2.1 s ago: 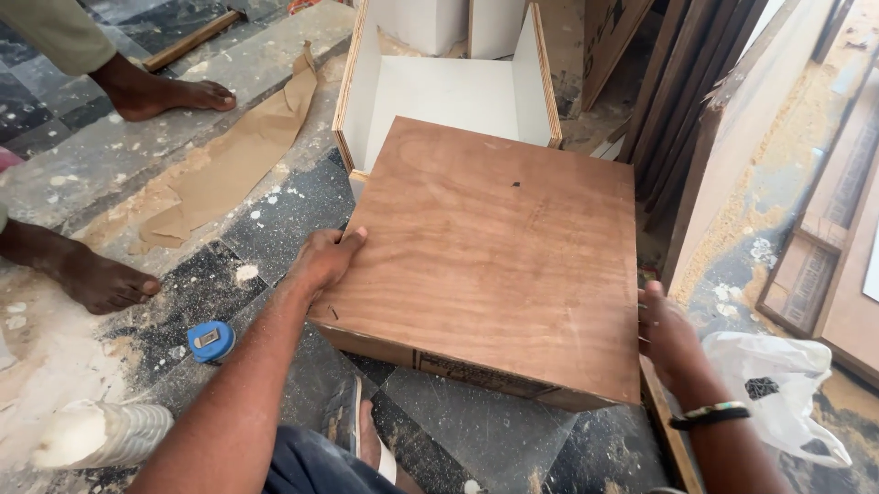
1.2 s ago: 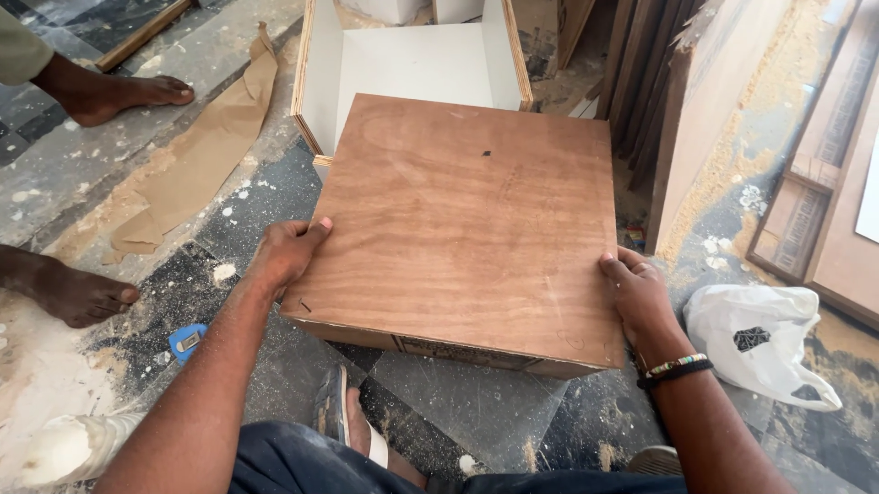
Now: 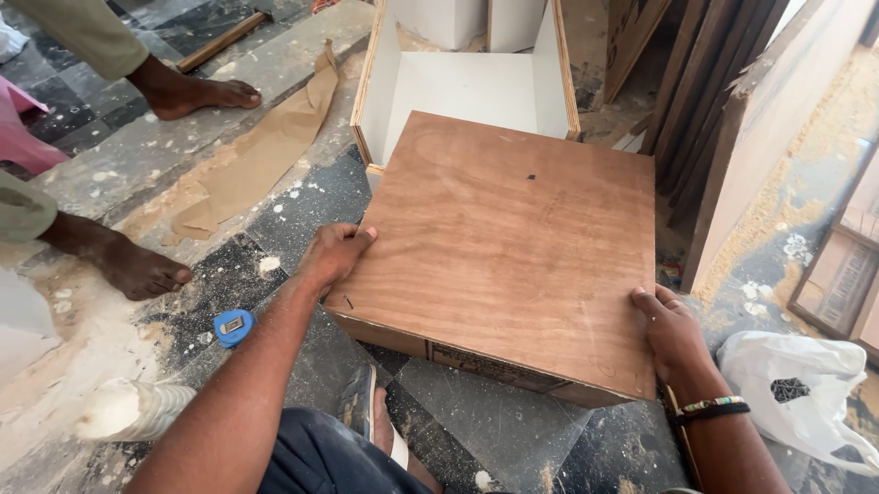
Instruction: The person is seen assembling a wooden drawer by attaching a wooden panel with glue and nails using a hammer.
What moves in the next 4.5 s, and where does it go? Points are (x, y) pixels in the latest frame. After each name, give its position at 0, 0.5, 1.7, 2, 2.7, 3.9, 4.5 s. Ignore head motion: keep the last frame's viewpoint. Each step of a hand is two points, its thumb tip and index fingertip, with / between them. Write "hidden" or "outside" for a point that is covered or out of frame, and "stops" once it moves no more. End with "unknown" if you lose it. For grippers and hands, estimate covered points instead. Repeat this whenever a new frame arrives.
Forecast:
brown plywood panel: (504, 247) (507, 249) (504, 248) (503, 249) (506, 252) (497, 265) (489, 268)
wooden-handled hammer: (674, 412) (674, 412) (674, 412) (674, 412) (674, 412) hidden (375, 382)
left hand: (374, 229)/(372, 240) (374, 231)/(369, 240) (378, 234)/(370, 241) (378, 234)/(370, 246) (375, 240)/(366, 242) (343, 331)/(323, 317) (332, 296)/(330, 304)
right hand: (638, 289)/(627, 286) (639, 294)/(629, 292) (644, 291)/(635, 292) (639, 293)/(628, 295) (656, 293)/(646, 293) unknown

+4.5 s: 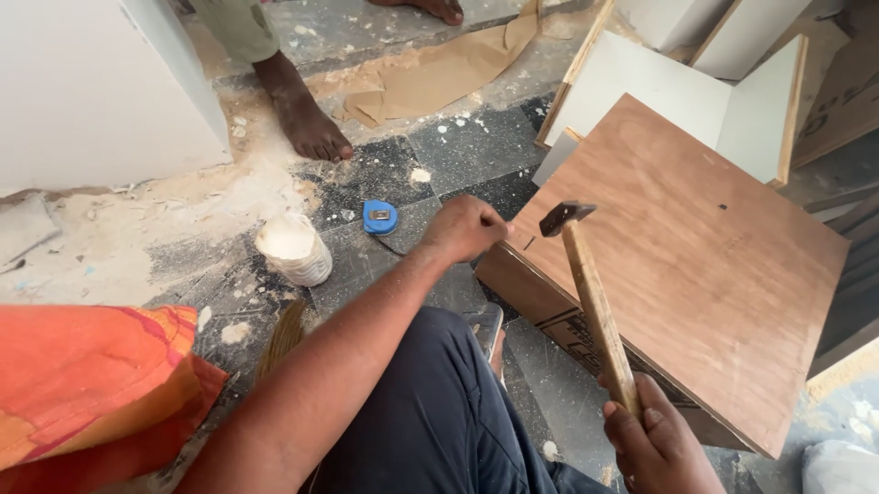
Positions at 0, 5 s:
brown plywood panel: (683, 263) (740, 209)

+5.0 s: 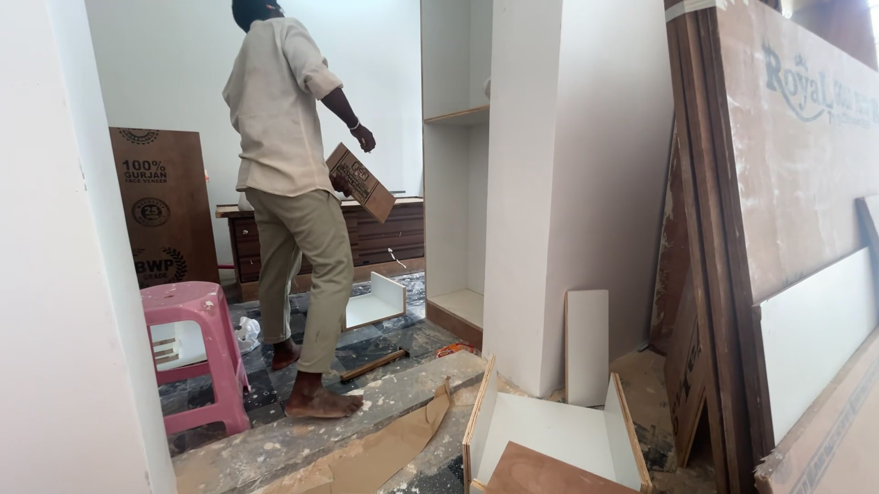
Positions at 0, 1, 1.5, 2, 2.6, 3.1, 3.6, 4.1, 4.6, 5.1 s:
brown plywood panel: (556, 478) (556, 478) outside outside outside outside outside outside outside outside

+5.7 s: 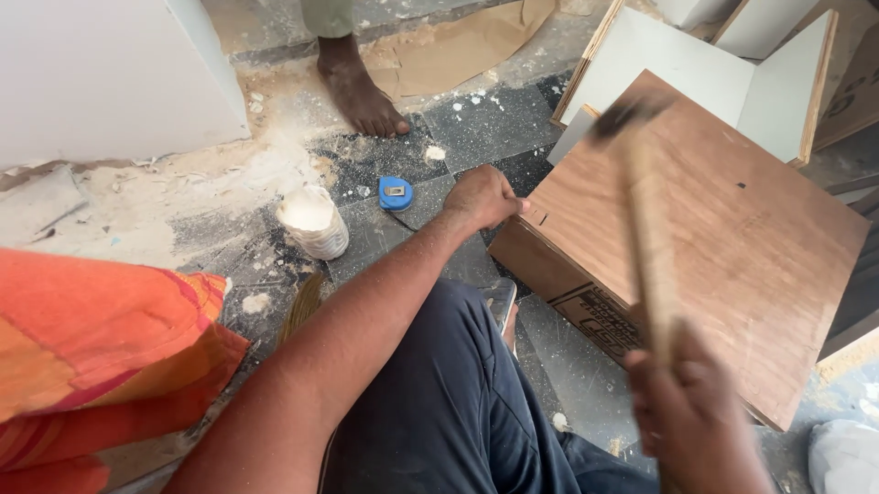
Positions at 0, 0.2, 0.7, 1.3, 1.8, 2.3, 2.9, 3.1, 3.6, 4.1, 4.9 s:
brown plywood panel: (700, 239) (693, 238) (704, 227) (761, 251) (768, 255) (769, 256) (715, 251) (699, 246) (698, 244) (699, 245) (704, 251)
wooden-handled hammer: (648, 247) (781, 208) (716, 369) outside outside outside (612, 297) (596, 296) (608, 302) (602, 288) (610, 303)
left hand: (527, 206)/(510, 210) (526, 206)/(507, 210) (523, 226)/(509, 212) (520, 234)/(508, 218) (520, 235)/(507, 217) (523, 232)/(511, 215) (519, 224)/(518, 198) stops
right hand: (635, 353)/(637, 338) (674, 357)/(682, 323) (744, 475)/(750, 451) outside outside outside (627, 380)/(645, 379) (607, 363)/(617, 367) (628, 367)/(638, 371) (610, 365)/(623, 371) (626, 376)/(636, 377)

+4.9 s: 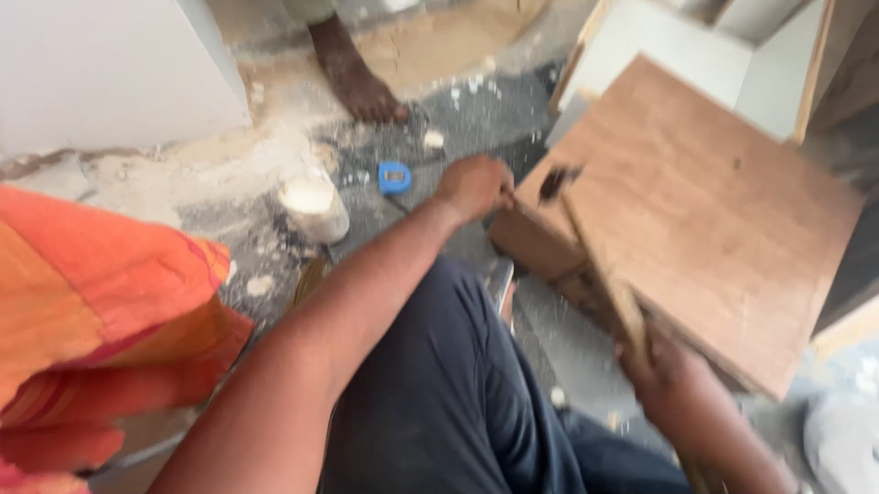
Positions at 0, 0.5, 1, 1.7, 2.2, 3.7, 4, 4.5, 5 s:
wooden-handled hammer: (600, 274) (804, 336) (833, 379) (868, 431) (601, 281) (703, 192) (611, 256) (622, 252) (840, 418)
left hand: (506, 205)/(503, 194) (513, 210)/(504, 195) (506, 204)/(499, 195) (506, 206)/(506, 193) (513, 206)/(509, 195) (509, 200)/(501, 196) (508, 201)/(503, 195) (507, 200)/(497, 197) (536, 187)/(520, 157)
right hand: (616, 344)/(626, 346) (748, 415)/(719, 395) unknown

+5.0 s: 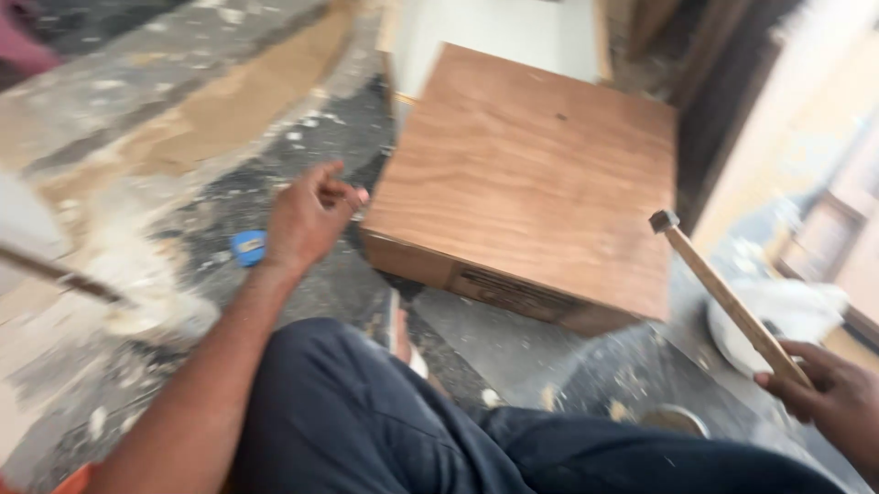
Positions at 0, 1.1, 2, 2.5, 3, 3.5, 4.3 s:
brown plywood panel: (529, 178) (539, 157) (556, 154) (555, 151) (554, 157) (555, 153) (520, 123)
wooden-handled hammer: (728, 299) (683, 264) stops
left hand: (376, 203)/(355, 177) (556, 290)/(551, 269) (559, 285)/(557, 266) (559, 285)/(555, 263) (561, 287)/(557, 267) (554, 275)/(556, 266) (575, 240)/(565, 266)
right hand: (749, 372)/(765, 350) (635, 284)/(651, 268) (642, 313)/(649, 259) (642, 314)/(650, 257) (648, 317)/(649, 265) (785, 300)/(768, 302) (794, 318)/(800, 329)

